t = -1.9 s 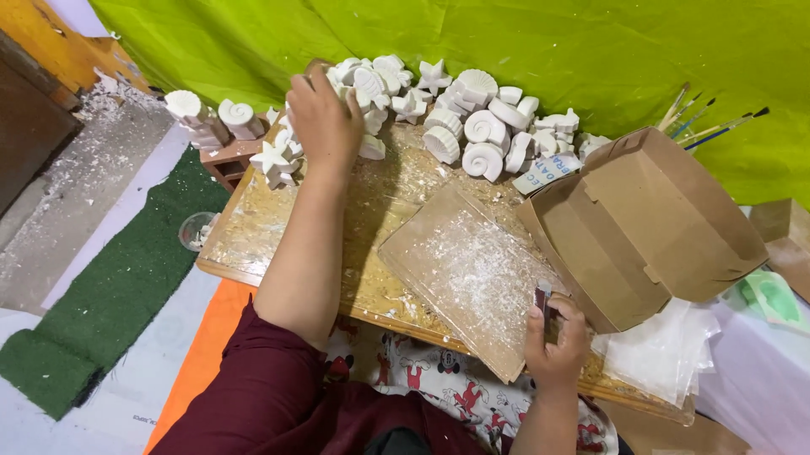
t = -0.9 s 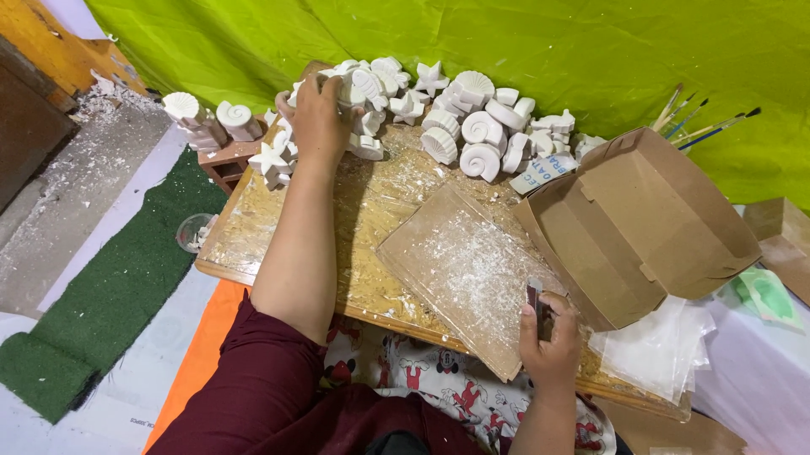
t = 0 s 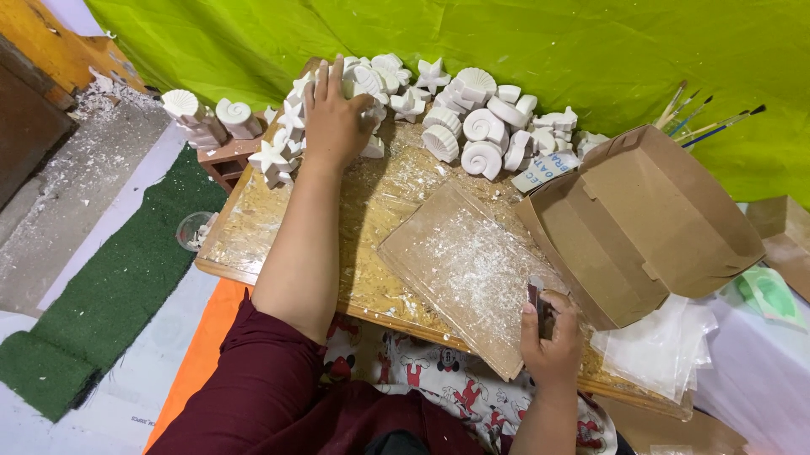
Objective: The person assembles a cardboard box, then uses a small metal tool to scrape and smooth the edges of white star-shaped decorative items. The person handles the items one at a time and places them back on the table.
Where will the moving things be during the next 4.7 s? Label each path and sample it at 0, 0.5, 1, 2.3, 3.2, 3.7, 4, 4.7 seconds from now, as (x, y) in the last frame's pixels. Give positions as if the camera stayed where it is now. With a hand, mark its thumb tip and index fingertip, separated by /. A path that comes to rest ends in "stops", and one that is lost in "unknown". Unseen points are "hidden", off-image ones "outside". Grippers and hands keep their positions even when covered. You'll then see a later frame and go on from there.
small metal scraping tool: (534, 297) (533, 296) (534, 299) (556, 303) (542, 295) stops
small white plaster star: (406, 105) (406, 105) hidden (525, 280) (523, 266) stops
left hand: (375, 115)/(369, 105) (375, 114)/(366, 105) (409, 114)/(406, 83) (526, 231)/(515, 291) (525, 230)/(525, 261) (523, 228)/(519, 266) (525, 233)/(522, 269) (523, 235)/(520, 274)
right hand: (528, 311)/(544, 300) (526, 310)/(545, 297) (524, 308)/(543, 295) (547, 306)/(552, 291) (528, 298)/(524, 281) (525, 302)/(522, 290) (526, 303)/(522, 287) (534, 301)/(530, 289)

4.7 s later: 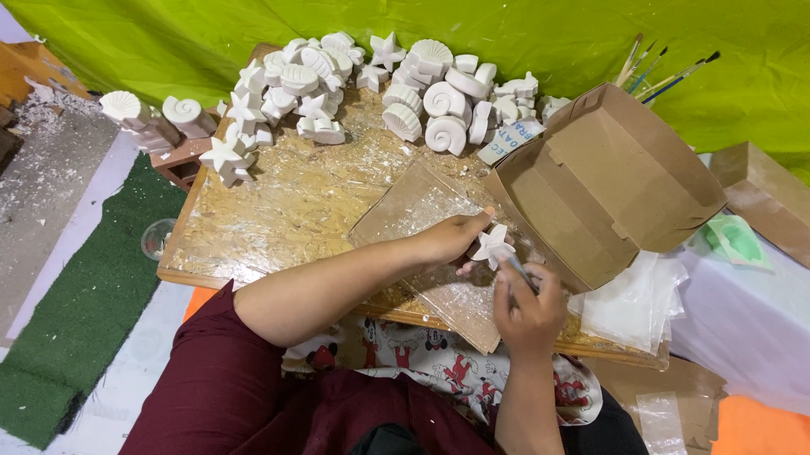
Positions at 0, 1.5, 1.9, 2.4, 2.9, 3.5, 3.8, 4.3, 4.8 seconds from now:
small metal scraping tool: (519, 270) (524, 274) (521, 277) (523, 278) (524, 278) (524, 279) (525, 278) (546, 288) (523, 270)
small white plaster star: (492, 245) hidden hidden hidden hidden (364, 102) stops
white plaster star: (386, 51) (386, 51) (386, 51) (386, 51) (396, 49) (392, 56) (435, 26) (505, 221) (487, 240)
left hand: (490, 209)/(492, 248) (375, 73)/(381, 57) (383, 65)/(380, 50) (372, 80)/(385, 56) (388, 78)/(391, 68) (388, 45)/(399, 44) (417, 12)/(429, 3) (494, 200)/(512, 206) (469, 200)/(496, 230)
right hand: (508, 273)/(503, 261) (516, 282)/(517, 263) (514, 285)/(518, 269) (516, 284)/(519, 267) (516, 285)/(520, 269) (517, 285)/(520, 268) (518, 286)/(523, 270) (536, 293)/(541, 275) (511, 279)/(506, 262)

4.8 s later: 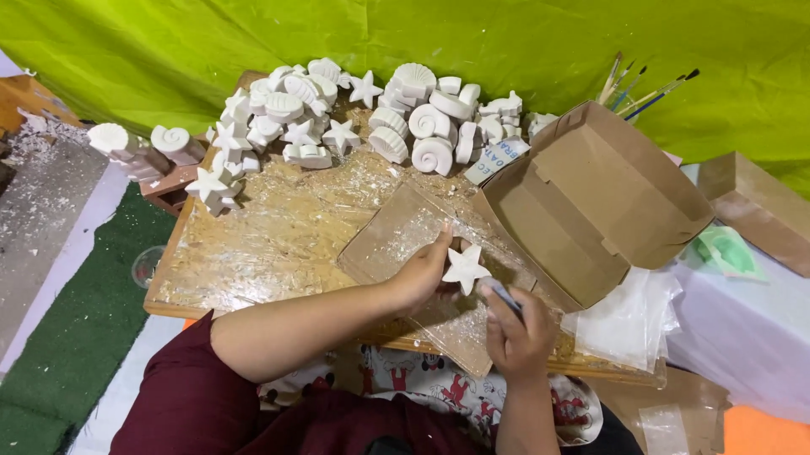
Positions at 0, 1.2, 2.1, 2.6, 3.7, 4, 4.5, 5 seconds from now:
small metal scraping tool: (502, 297) (495, 293) (498, 286) (506, 295) (487, 304) (488, 312) (475, 309) (487, 294)
white plaster star: (466, 268) (465, 273) (468, 270) (462, 280) (448, 288) (451, 282) (452, 281) (458, 286)
left hand: (446, 229)/(476, 256) (444, 228)/(474, 263) (446, 228)/(474, 263) (452, 232)/(472, 276) (441, 221)/(465, 281) (441, 219)/(466, 278) (442, 222)/(466, 277) (457, 242)/(472, 273)
right hand: (492, 306)/(485, 290) (485, 303)/(479, 287) (489, 293)/(480, 272) (500, 302)/(491, 277) (474, 313)/(465, 297) (473, 320)/(465, 304) (460, 316)/(453, 305) (477, 302)/(471, 285)

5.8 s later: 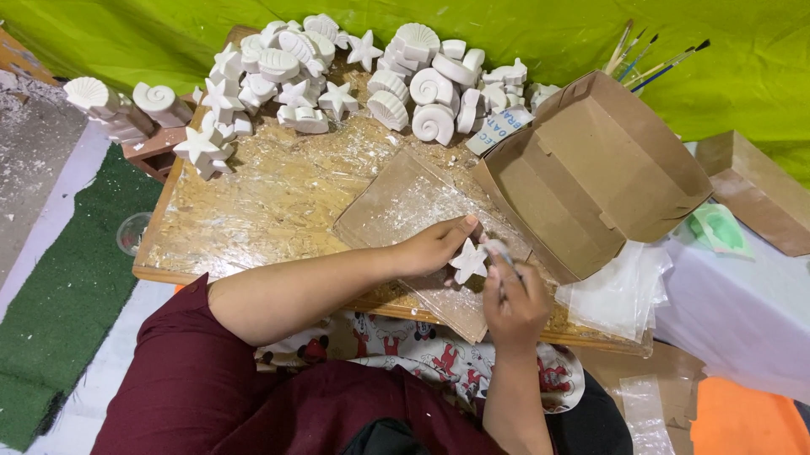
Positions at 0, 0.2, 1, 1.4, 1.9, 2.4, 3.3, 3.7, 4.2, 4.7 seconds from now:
small metal scraping tool: (504, 264) (494, 272) (491, 266) (501, 267) (520, 268) (501, 267) (488, 268) (490, 265) (504, 266) (500, 265)
white plaster star: (470, 260) (468, 262) (467, 258) (468, 261) (476, 241) (476, 245) (472, 247) (475, 248) (484, 257) (478, 258)
left hand: (468, 218)/(479, 249) (465, 215)/(476, 242) (467, 213)/(481, 244) (470, 212)/(481, 247) (467, 213)/(479, 232) (477, 211)/(486, 237) (476, 217)/(482, 246) (479, 223)/(491, 235) (479, 227)/(499, 239) (476, 230)/(491, 244)
right hand: (497, 271)/(494, 255) (486, 275)/(481, 260) (486, 275)/(484, 260) (498, 269)/(494, 253) (519, 271)/(515, 257) (482, 279)/(482, 261) (473, 274)/(468, 260) (475, 271)/(473, 257) (495, 269)/(495, 260) (502, 267)/(500, 254)

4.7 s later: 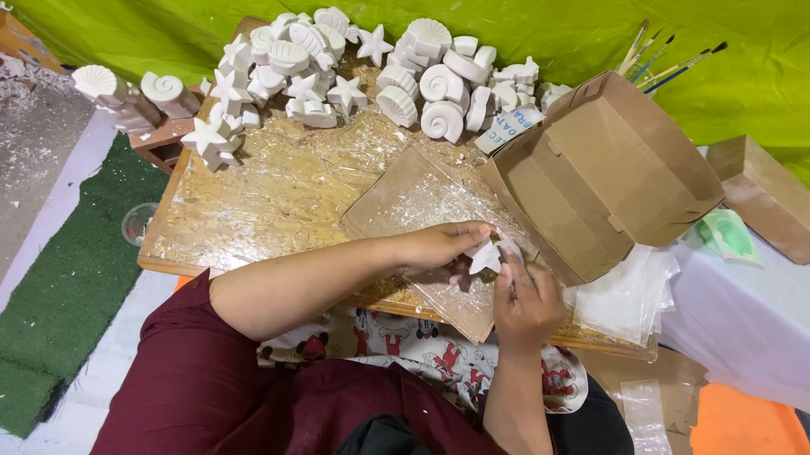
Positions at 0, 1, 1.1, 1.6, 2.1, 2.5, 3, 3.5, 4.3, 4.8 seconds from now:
small metal scraping tool: (509, 264) (517, 259) (520, 262) (507, 264) (511, 262) (531, 273) (535, 270) (512, 274) (497, 271) (505, 269)
white plaster star: (486, 257) (486, 258) (488, 256) (483, 255) (479, 255) (482, 248) (494, 240) (480, 235) (481, 244) (484, 245)
right hand: (511, 266)/(509, 253) (516, 259)/(515, 247) (517, 264)/(518, 250) (495, 267)/(494, 257) (503, 271)/(504, 262) (528, 280)/(525, 265) (539, 279)/(529, 269) (505, 281)/(503, 261) (481, 275)/(479, 260) (487, 272)/(485, 258)

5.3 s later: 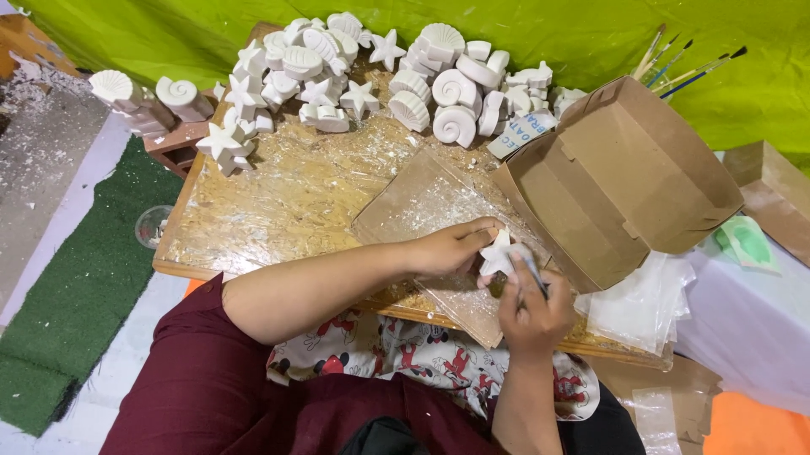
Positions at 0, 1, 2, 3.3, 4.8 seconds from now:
small metal scraping tool: (532, 269) (526, 270) (525, 261) (514, 267) (516, 269)
white plaster star: (500, 255) (498, 253) (495, 253) (496, 248) (483, 258)
left hand: (485, 230)/(503, 239) (492, 227)/(509, 241) (490, 225)/(503, 239) (488, 223)/(500, 238) (486, 211)/(491, 252)
right hand: (516, 274)/(515, 256) (512, 271)/(508, 256) (519, 268)/(519, 251) (498, 275)/(496, 256) (502, 275)/(497, 258)

